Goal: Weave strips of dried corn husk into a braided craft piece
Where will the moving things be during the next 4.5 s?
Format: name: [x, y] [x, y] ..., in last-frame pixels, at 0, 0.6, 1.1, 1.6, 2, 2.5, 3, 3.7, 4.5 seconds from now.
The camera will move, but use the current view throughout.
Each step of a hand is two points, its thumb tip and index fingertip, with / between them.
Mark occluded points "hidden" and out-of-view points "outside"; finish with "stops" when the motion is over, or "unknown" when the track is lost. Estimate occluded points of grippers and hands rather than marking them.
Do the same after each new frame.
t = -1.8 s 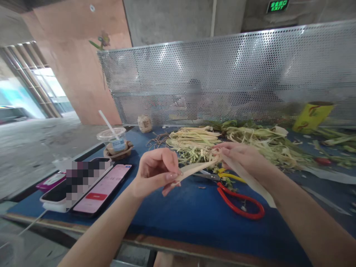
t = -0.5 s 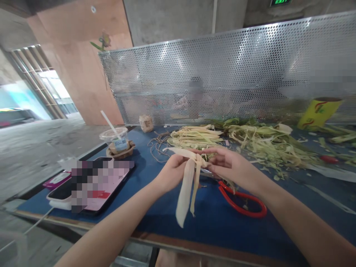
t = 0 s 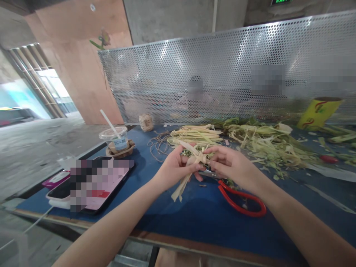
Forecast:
braided corn husk strips: [199, 158] [198, 155] [201, 157] [201, 160] [199, 162] [201, 164] [201, 160] [211, 158] [199, 162]
left hand: [204, 166]/[197, 147] [198, 159]/[198, 155] [195, 158]/[195, 155] [197, 162]/[198, 146] [195, 159]/[199, 161] [200, 167]/[194, 168] [195, 159]/[195, 163] [142, 131]/[175, 157] [167, 139]/[176, 140]
right hand: [209, 161]/[205, 154] [212, 159]/[206, 153] [208, 159]/[208, 161] [207, 161]/[207, 161] [207, 162]/[206, 164] [211, 162]/[209, 165] [208, 161]/[203, 162] [214, 153]/[214, 153] [215, 164]/[219, 168]

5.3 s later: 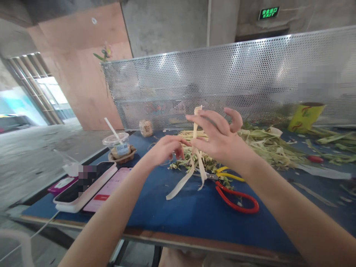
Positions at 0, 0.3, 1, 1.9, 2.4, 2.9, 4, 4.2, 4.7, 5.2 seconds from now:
braided corn husk strips: [195, 147] [188, 156] [194, 162] [195, 163] [193, 161] [194, 160] [196, 157] [196, 157] [192, 158] [194, 155]
left hand: [184, 143]/[189, 149] [191, 147]/[196, 157] [192, 160]/[198, 150] [192, 165]/[197, 164] [189, 163]/[183, 166] [191, 163]/[183, 168] [195, 173]/[193, 165] [198, 169]/[187, 161] [196, 161]/[185, 150] [194, 158]/[191, 154]
right hand: [202, 136]/[200, 147] [184, 142]/[181, 148] [200, 162]/[194, 149] [206, 155]/[204, 157] [203, 157]/[204, 155] [205, 157]/[197, 156] [203, 155]/[204, 156] [202, 157]/[201, 159] [199, 162]/[195, 164] [202, 166]/[194, 146]

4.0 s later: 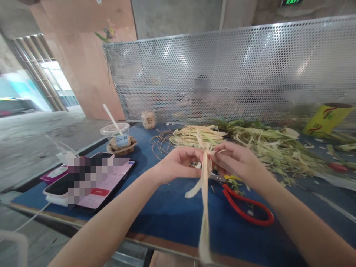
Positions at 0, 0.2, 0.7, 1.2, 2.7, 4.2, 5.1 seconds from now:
braided corn husk strips: [206, 156] [205, 156] [200, 157] [201, 153] [203, 154] [199, 154] [201, 156]
left hand: [205, 175]/[202, 166] [208, 171]/[195, 160] [204, 161]/[193, 146] [203, 157]/[199, 152] [204, 154]/[207, 155] [204, 149]/[208, 144] [207, 159]/[202, 153]
right hand: [213, 154]/[214, 155] [212, 156]/[211, 158] [207, 162]/[203, 163] [210, 166]/[202, 143] [219, 160]/[210, 138] [203, 166]/[201, 170] [204, 166]/[197, 149]

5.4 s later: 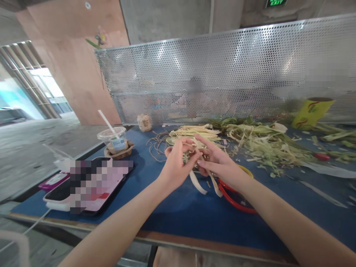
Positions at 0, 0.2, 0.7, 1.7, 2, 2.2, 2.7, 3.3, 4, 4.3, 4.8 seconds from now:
braided corn husk strips: [197, 153] [198, 153] [191, 150] [185, 150] [187, 151] [193, 153] [199, 150] [199, 153] [201, 158] [199, 155] [196, 155]
left hand: [198, 153]/[193, 144] [196, 153]/[191, 144] [197, 148]/[199, 157] [185, 141]/[191, 142] [184, 142]/[190, 141] [186, 142]/[191, 142] [196, 153]/[196, 149] [194, 154]/[195, 147] [198, 160]/[200, 154] [201, 165]/[203, 160] [202, 159]/[205, 162]
right hand: [199, 162]/[196, 136] [199, 161]/[194, 137] [198, 154]/[184, 138] [195, 167]/[177, 171] [192, 171]/[184, 175] [196, 159]/[189, 157] [201, 149]/[199, 150] [206, 154]/[203, 143] [205, 163]/[202, 162] [202, 158]/[204, 159] [202, 158]/[202, 150]

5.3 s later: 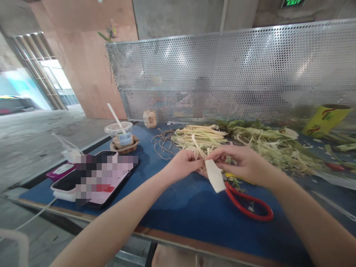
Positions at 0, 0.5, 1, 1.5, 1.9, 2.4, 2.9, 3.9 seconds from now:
braided corn husk strips: [208, 162] [212, 164] [215, 169] [218, 167] [217, 172] [213, 170] [212, 167] [213, 150]
left hand: [212, 164]/[211, 171] [218, 165]/[225, 179] [219, 169]/[224, 183] [220, 173]/[223, 186] [218, 173]/[218, 184] [215, 168]/[216, 174] [213, 167]/[213, 173] [212, 162]/[210, 158]
right hand: [217, 162]/[209, 163] [210, 163]/[215, 167] [211, 151]/[215, 165] [218, 147]/[215, 148] [221, 163]/[213, 164] [218, 172]/[218, 175] [214, 173]/[218, 173] [219, 157]/[214, 150]

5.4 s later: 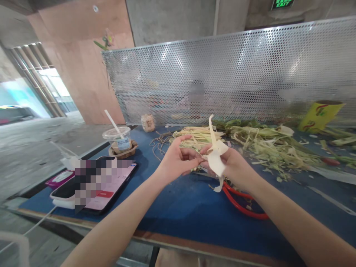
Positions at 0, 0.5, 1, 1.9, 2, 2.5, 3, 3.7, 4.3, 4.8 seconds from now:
braided corn husk strips: [214, 156] [213, 150] [218, 147] [206, 151] [207, 150] [215, 149] [212, 153] [211, 160] [208, 162] [196, 152]
left hand: [203, 161]/[193, 138] [203, 167]/[195, 142] [201, 177]/[199, 147] [179, 136]/[177, 145] [180, 136]/[180, 143] [205, 165]/[198, 148] [208, 156]/[209, 158] [207, 162]/[207, 161] [216, 164]/[214, 169] [204, 154]/[203, 156]
right hand: [202, 165]/[201, 155] [206, 155]/[205, 148] [216, 143]/[216, 139] [206, 155]/[206, 154] [206, 154]/[206, 154] [213, 146]/[213, 144] [213, 141]/[203, 145] [212, 147]/[202, 144] [217, 143]/[212, 137] [202, 167]/[198, 157]

